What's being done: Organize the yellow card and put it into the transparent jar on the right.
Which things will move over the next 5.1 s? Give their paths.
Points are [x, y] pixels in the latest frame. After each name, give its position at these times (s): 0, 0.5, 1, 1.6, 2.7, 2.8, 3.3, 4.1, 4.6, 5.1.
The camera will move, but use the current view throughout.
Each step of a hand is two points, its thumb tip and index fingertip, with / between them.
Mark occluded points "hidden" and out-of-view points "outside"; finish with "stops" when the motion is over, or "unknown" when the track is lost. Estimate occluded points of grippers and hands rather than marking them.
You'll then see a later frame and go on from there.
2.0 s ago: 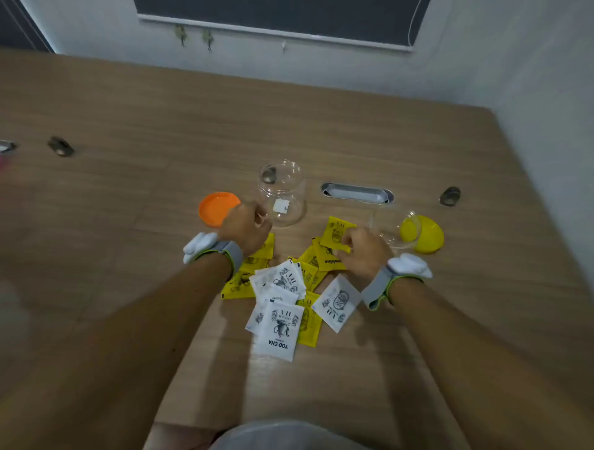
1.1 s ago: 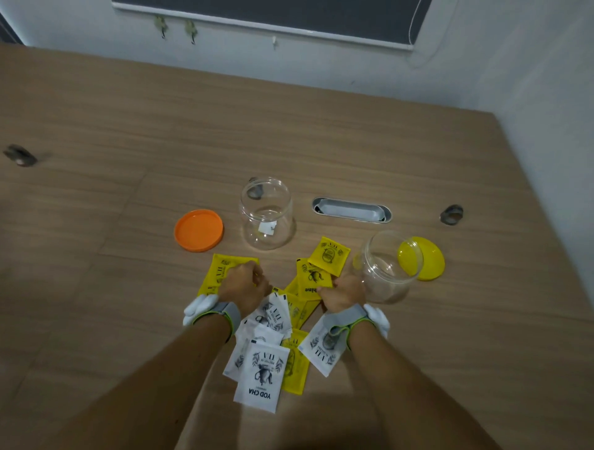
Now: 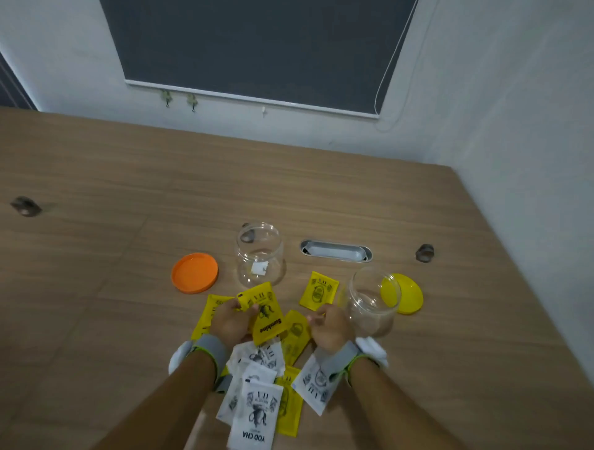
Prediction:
yellow tea packet: [264, 312] [251, 309] [250, 306] hidden hidden hidden hidden hidden hidden hidden
yellow tea packet: [319, 291] [308, 289] [300, 283] [264, 308] [246, 324] [245, 321] hidden hidden hidden hidden
yellow tea packet: [294, 335] [294, 335] hidden hidden [292, 304] [281, 315] [238, 329] [242, 322] hidden hidden
yellow tea packet: hidden hidden hidden hidden [285, 352] [285, 352] [285, 352] [294, 299] [245, 314] [230, 309]
yellow tea packet: hidden hidden hidden hidden hidden hidden [314, 295] [314, 295] [314, 295] [299, 304]
left hand: [258, 307]/[256, 309] [245, 301]/[243, 302] [243, 298]/[245, 300] [263, 302]/[261, 304] [247, 319]/[247, 316] [251, 316]/[254, 314] [233, 323]/[231, 324] [235, 313]/[235, 318] [244, 311]/[242, 308] [230, 312]/[229, 311]
right hand: [308, 314]/[313, 318] [298, 296]/[309, 301] [304, 295]/[301, 297] [270, 317]/[278, 324] [306, 290]/[305, 289] [295, 297]/[295, 299] [306, 303]/[316, 307] [303, 301]/[304, 308] [276, 302]/[284, 310] [289, 319]/[317, 302]

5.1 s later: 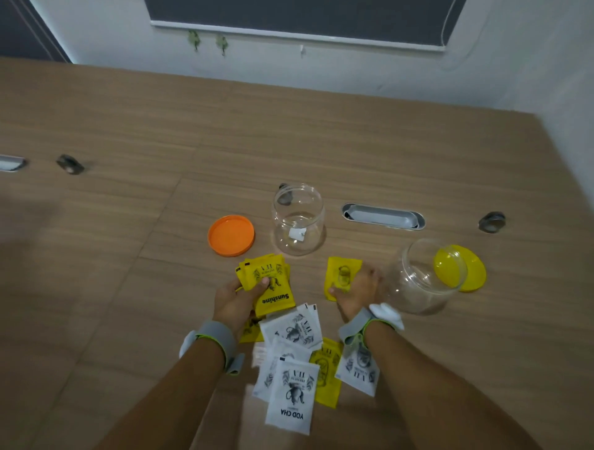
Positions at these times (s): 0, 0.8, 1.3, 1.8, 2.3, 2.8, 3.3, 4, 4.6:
yellow tea packet: [343, 276] [263, 298] [209, 301] [196, 292] hidden hidden hidden hidden hidden
yellow tea packet: hidden hidden [257, 282] [252, 279] [245, 267] [302, 277] [399, 262] [460, 254] [455, 259]
left hand: [268, 280]/[267, 278] [258, 291]/[258, 288] [215, 303]/[213, 299] [207, 295]/[208, 290] [230, 288]/[229, 280] [287, 280]/[290, 273] [376, 245]/[387, 254] [436, 249]/[430, 231] [435, 254]/[432, 236]
right hand: [330, 288]/[360, 272] [272, 295]/[283, 290] [266, 288]/[280, 280] [273, 278]/[276, 266] [264, 264]/[268, 267] [311, 270]/[322, 279] [403, 255]/[394, 254] [461, 252]/[472, 237] [462, 256]/[471, 245]

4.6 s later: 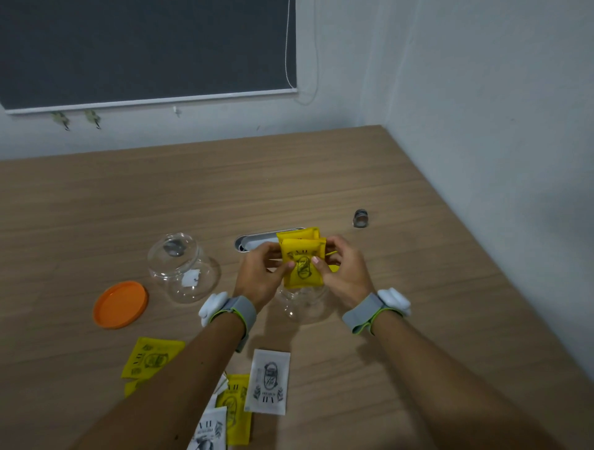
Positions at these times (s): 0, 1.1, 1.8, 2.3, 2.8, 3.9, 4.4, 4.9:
yellow tea packet: [303, 264] [298, 276] [297, 284] [298, 290] [297, 294] hidden hidden hidden
left hand: [293, 264]/[287, 249] [296, 288]/[282, 255] [288, 277]/[286, 262] [282, 273]/[286, 266] [279, 277]/[288, 273] [145, 325]/[147, 332] [149, 397]/[129, 393] [150, 400]/[130, 391]
right hand: [313, 258]/[319, 247] [305, 274]/[313, 264] [307, 277]/[303, 254] [308, 269]/[301, 266] [316, 275]/[315, 279] [256, 276]/[265, 281] [240, 413]/[243, 362] [233, 420]/[239, 378]

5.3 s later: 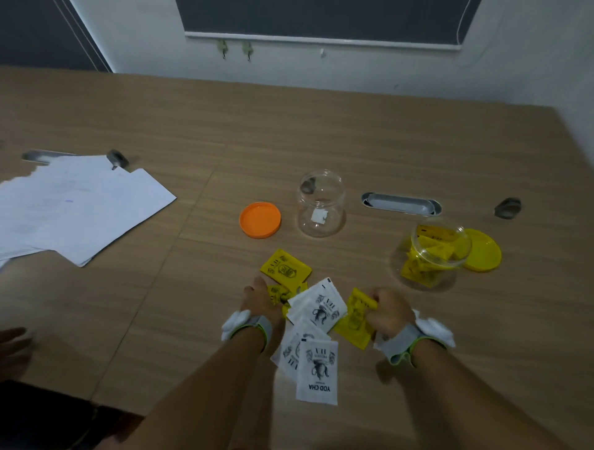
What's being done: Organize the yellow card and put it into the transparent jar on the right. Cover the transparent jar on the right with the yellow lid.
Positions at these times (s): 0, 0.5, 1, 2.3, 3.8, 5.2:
yellow tea packet: [357, 317] [317, 257] [241, 276] hidden hidden hidden
yellow tea packet: [286, 268] [286, 268] [282, 264] [232, 266] hidden hidden
yellow tea packet: [283, 297] [283, 297] [283, 297] [275, 233] [489, 214] [477, 243]
left hand: [280, 301]/[260, 284] [301, 260]/[298, 263] [238, 287]/[232, 278] [238, 269]/[237, 268] [452, 209]/[455, 201] [447, 232]/[450, 227]
right hand: [367, 311]/[368, 310] [321, 245]/[321, 242] [283, 278]/[301, 257] [289, 233]/[288, 233] [472, 221]/[483, 207] [484, 227]/[483, 228]

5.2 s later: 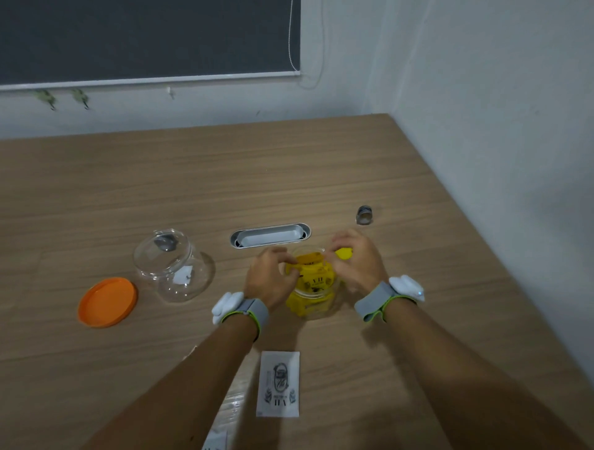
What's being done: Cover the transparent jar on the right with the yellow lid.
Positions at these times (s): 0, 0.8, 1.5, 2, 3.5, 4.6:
yellow lid: [344, 253] [343, 259] [328, 247] [356, 227] [304, 265] [304, 263]
left hand: [295, 268]/[298, 262] [320, 302]/[296, 249] [319, 301]/[293, 251] [318, 302]/[299, 253] [315, 302]/[290, 255] [314, 300]/[289, 251]
right hand: [326, 254]/[327, 255] [339, 280]/[351, 266] [336, 272]/[335, 263] [374, 233]/[370, 231] [292, 286]/[301, 236] [298, 286]/[300, 237]

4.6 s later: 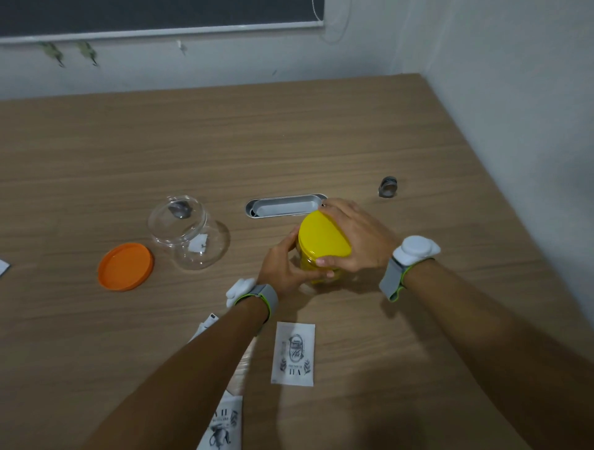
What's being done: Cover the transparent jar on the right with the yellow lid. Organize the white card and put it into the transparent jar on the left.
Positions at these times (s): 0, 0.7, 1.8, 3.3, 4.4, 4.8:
yellow lid: [324, 236] [322, 232] [328, 228] [322, 222] stops
transparent jar: [321, 260] [319, 254] [325, 249] [321, 244] stops
left hand: [333, 275]/[308, 223] [329, 269]/[305, 222] [334, 262]/[306, 218] [325, 258]/[300, 212] [274, 281]/[257, 245] [223, 313]/[220, 303]
right hand: [317, 260]/[321, 208] [308, 243]/[332, 205] [354, 207]/[359, 196] [328, 231]/[337, 216] [348, 237]/[361, 227] [282, 367]/[313, 322]

